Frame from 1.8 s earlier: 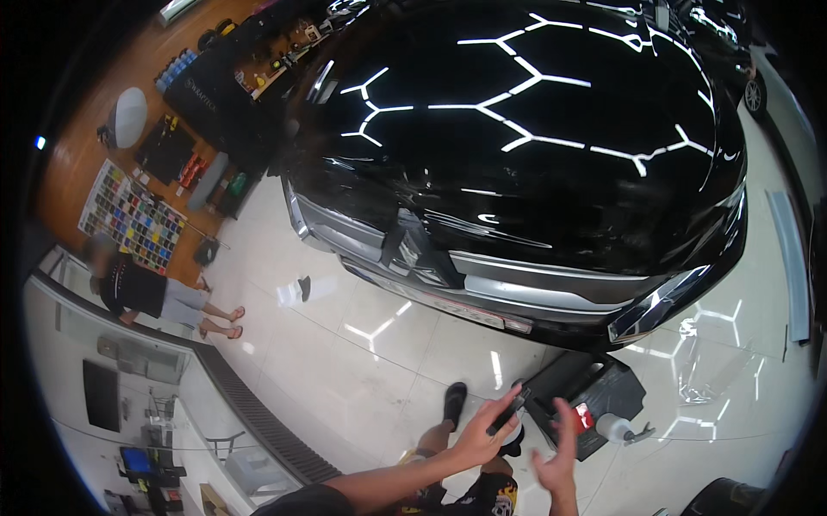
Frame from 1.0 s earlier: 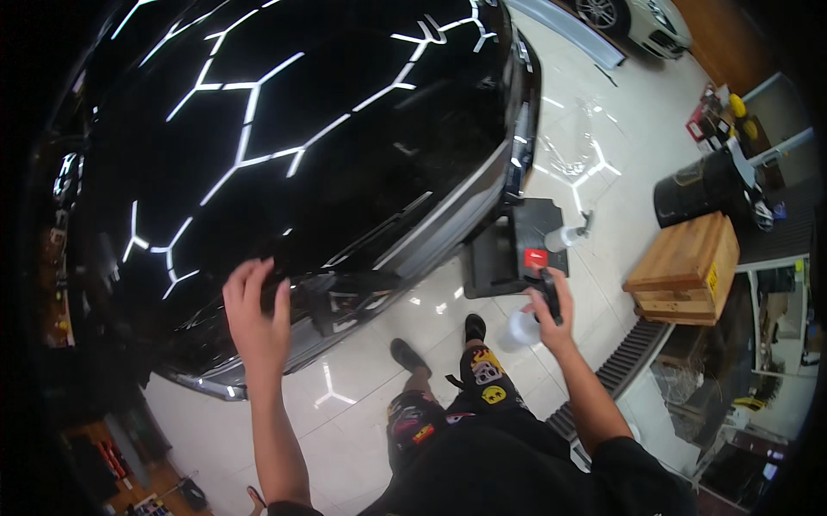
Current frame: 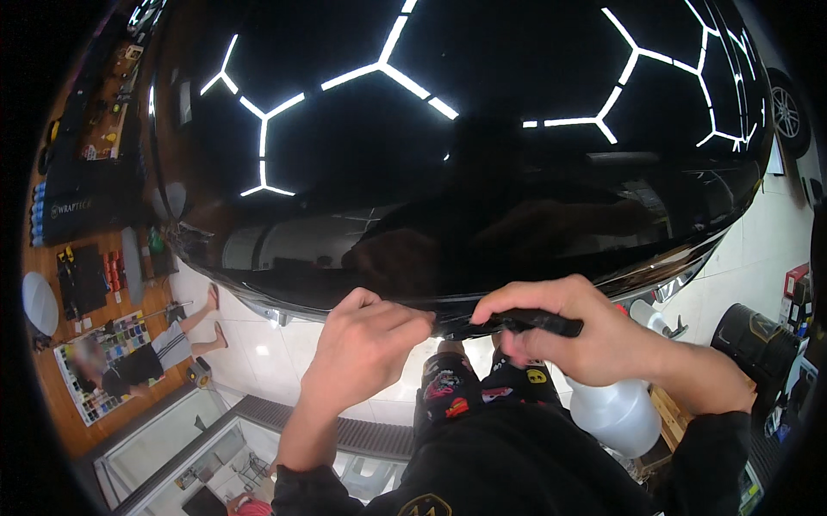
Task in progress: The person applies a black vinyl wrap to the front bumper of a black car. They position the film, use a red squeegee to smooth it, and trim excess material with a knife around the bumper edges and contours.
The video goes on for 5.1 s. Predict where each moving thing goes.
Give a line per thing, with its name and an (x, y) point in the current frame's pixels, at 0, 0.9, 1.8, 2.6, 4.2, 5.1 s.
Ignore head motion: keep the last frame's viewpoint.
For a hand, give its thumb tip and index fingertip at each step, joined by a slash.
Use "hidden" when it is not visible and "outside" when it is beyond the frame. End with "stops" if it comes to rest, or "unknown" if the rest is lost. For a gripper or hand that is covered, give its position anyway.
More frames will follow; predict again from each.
white spray bottle with black trigger: (607, 402) (606, 333) (605, 324) (622, 342) (625, 352) (625, 352)
red squeegee: (615, 332) (615, 332) (615, 332) (615, 332) (615, 332) (617, 313)
glossy black vinyl wrap film: (439, 294) (482, 241) (412, 241) (443, 211) hidden hidden
left hand: (417, 329)/(415, 336) (453, 312)/(450, 300) (401, 320)/(388, 315) (448, 314)/(436, 291) unknown
right hand: (518, 346)/(484, 327) (634, 342)/(649, 350) (621, 331)/(634, 336) (641, 352)/(642, 358) (589, 405)/(601, 396) (611, 305)/(612, 316)

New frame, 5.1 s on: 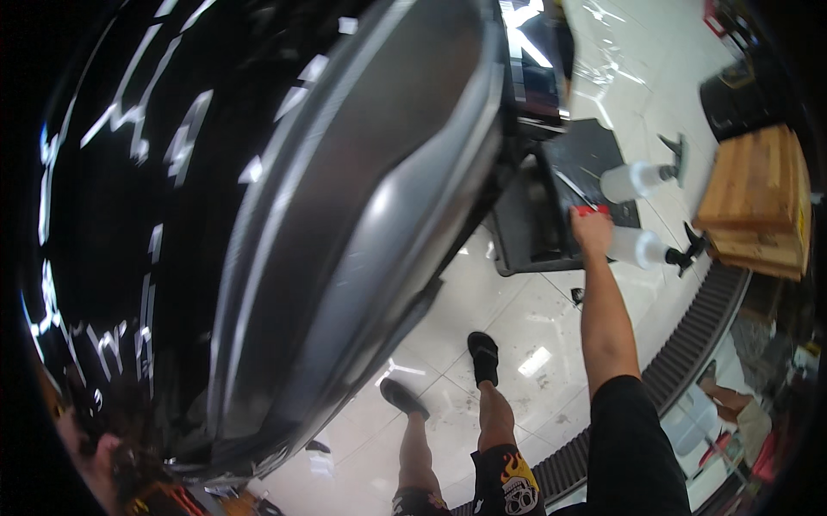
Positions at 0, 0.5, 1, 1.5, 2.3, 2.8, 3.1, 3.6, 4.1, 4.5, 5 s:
red squeegee: (591, 212) (597, 211) (585, 282) outside (123, 474) (126, 449) (113, 428) (104, 403) outside outside outside
glossy black vinyl wrap film: hidden (130, 378) (97, 387) (86, 402) (115, 397) (119, 391) (96, 375) (114, 374) (93, 397) (111, 369) (195, 171)
right hand: (573, 210)/(591, 220) (577, 215)/(582, 215) (590, 305)/(581, 271) outside (112, 458)/(109, 462) (103, 419)/(101, 428) (106, 419)/(98, 422) (93, 388)/(87, 388) unknown

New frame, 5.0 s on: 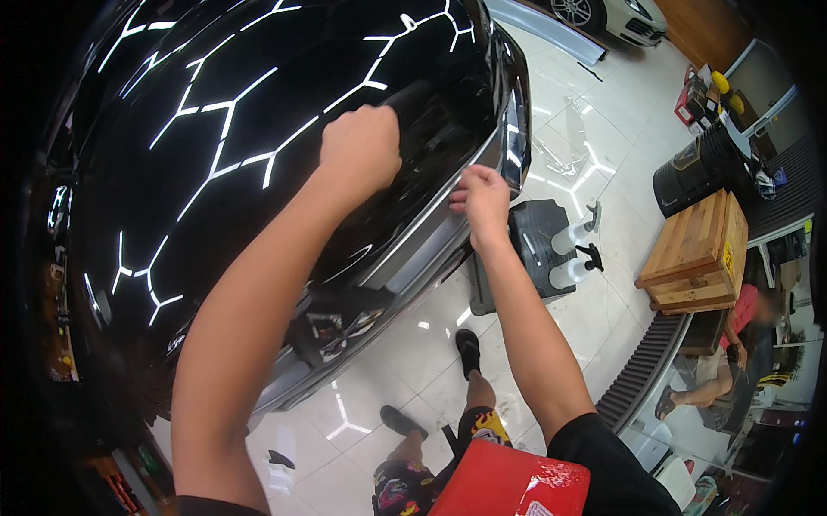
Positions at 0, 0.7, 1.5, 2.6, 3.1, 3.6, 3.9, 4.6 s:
glossy black vinyl wrap film: (413, 193) (387, 223) (382, 224) (369, 239) (369, 247) (368, 244) (374, 260) (361, 233)
left hand: (394, 153)/(373, 150) (392, 184)/(374, 178) (422, 159)/(419, 136) (372, 180)/(371, 168) (372, 192)/(375, 173) (366, 187)/(367, 171) (381, 191)/(371, 162) (363, 278)/(365, 278)
right hand: (462, 169)/(462, 169) (402, 233)/(407, 234) (399, 213)/(408, 224) (396, 235)/(400, 250) (392, 228)/(396, 239) (389, 226)/(404, 238) (388, 223)/(403, 240) (396, 225)/(407, 233)

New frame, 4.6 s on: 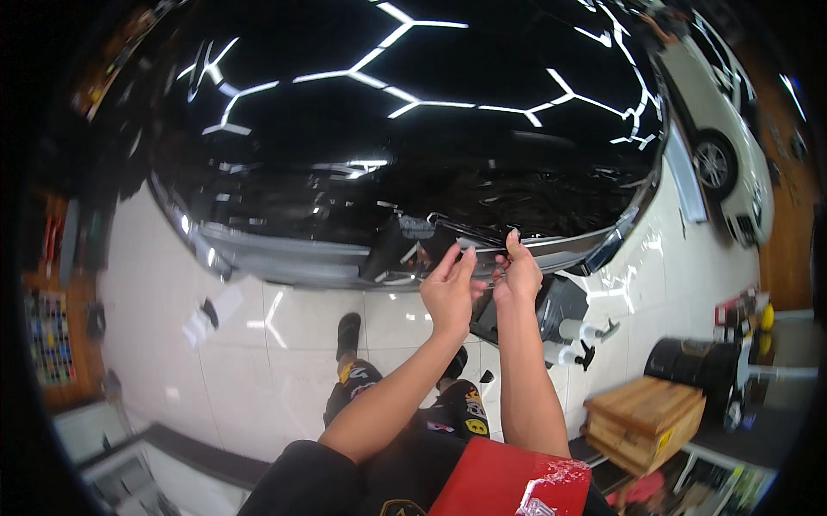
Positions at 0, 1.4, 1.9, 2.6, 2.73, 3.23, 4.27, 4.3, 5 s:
glossy black vinyl wrap film: (485, 213) (494, 214) (501, 215) (483, 202) (464, 187) (473, 197) (469, 190) (470, 189) (465, 200)
left hand: (470, 248)/(460, 245) (468, 233)/(484, 224) (468, 225)/(479, 226) (508, 218)/(494, 205) (525, 211)/(503, 187) (485, 224)/(477, 213) (491, 232)/(485, 221) (490, 228)/(485, 218) (473, 233)/(474, 232)
right hand: (510, 228)/(507, 238) (529, 232)/(525, 240) (532, 232)/(530, 243) (474, 177)/(475, 163) (473, 177)/(479, 163) (476, 186)/(477, 170) (484, 194)/(489, 192) (484, 194)/(489, 192) (478, 191)/(478, 190)

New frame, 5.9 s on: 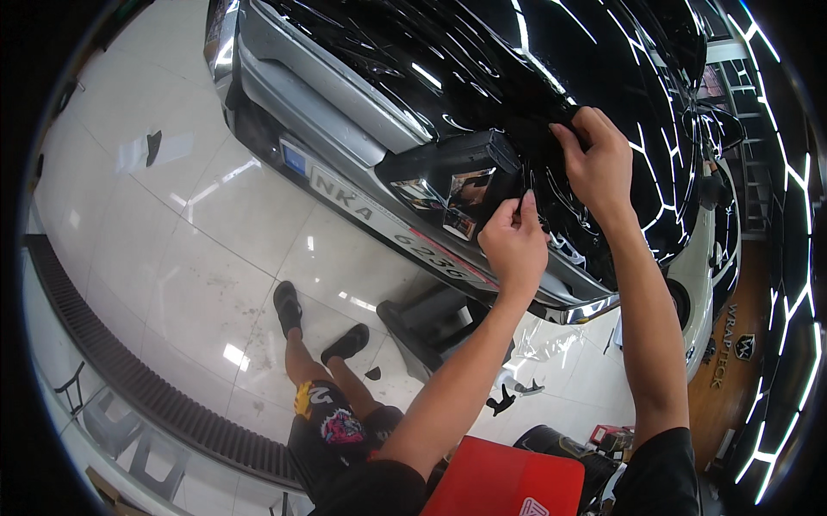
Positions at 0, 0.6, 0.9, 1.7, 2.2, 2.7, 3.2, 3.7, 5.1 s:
red squeegee: (508, 481) (508, 481) (508, 481) (508, 481) (508, 481) (508, 481) (400, 213) (412, 122) (477, 165)
glossy black vinyl wrap film: (543, 161) (544, 166) (541, 165) (513, 137) (515, 185) (524, 176) (522, 185) (519, 194) (510, 163)
left hand: (530, 192)/(534, 208) (532, 195)/(529, 212) (531, 194)/(528, 210) (470, 114)/(445, 82) (528, 160)/(544, 115) (522, 160)/(623, 119) unknown
right hand: (555, 127)/(577, 134) (555, 130)/(581, 137) (558, 126)/(578, 138) (552, 127)/(572, 141) (548, 127)/(567, 138) (607, 311)/(610, 294) (428, 231)/(455, 190) (445, 101)/(437, 113) (512, 159)/(505, 169)

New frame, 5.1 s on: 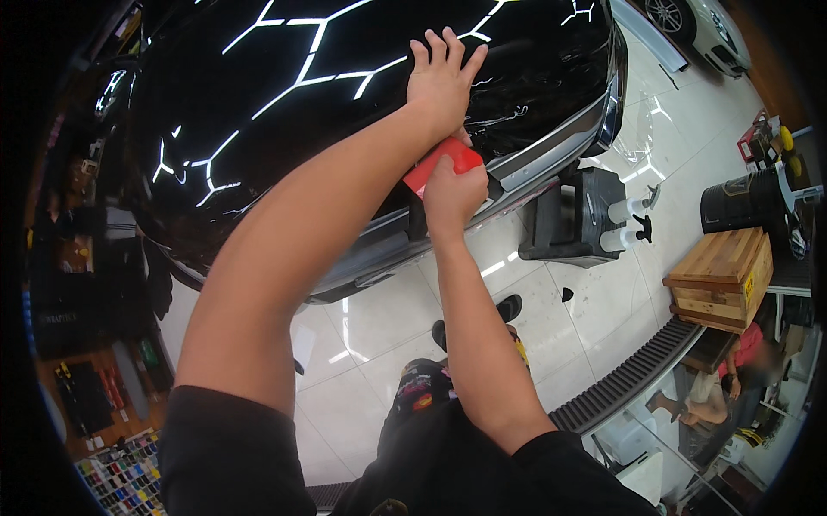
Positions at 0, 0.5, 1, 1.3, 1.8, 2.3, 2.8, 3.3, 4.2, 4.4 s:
red squeegee: (441, 166) (457, 157) (459, 169) (450, 165) (464, 163) (521, 380) (490, 448) (476, 136) (461, 129) (498, 129)
left hand: (461, 134)/(482, 46) (418, 153)/(383, 82) (401, 158)/(328, 115) (415, 148)/(338, 105) (420, 145)/(346, 106) (424, 145)/(372, 85) (377, 180)/(307, 150) (393, 196)/(354, 186) (388, 188)/(347, 183) (388, 189)/(346, 185)
right hand: (445, 155)/(451, 157) (459, 147)/(462, 152) (459, 152)/(460, 150) (452, 150)/(457, 151) (464, 152)/(467, 148) (558, 353)/(542, 345) (511, 473)/(501, 500) (464, 148)/(456, 139) (458, 138)/(444, 133) (481, 139)/(468, 132)

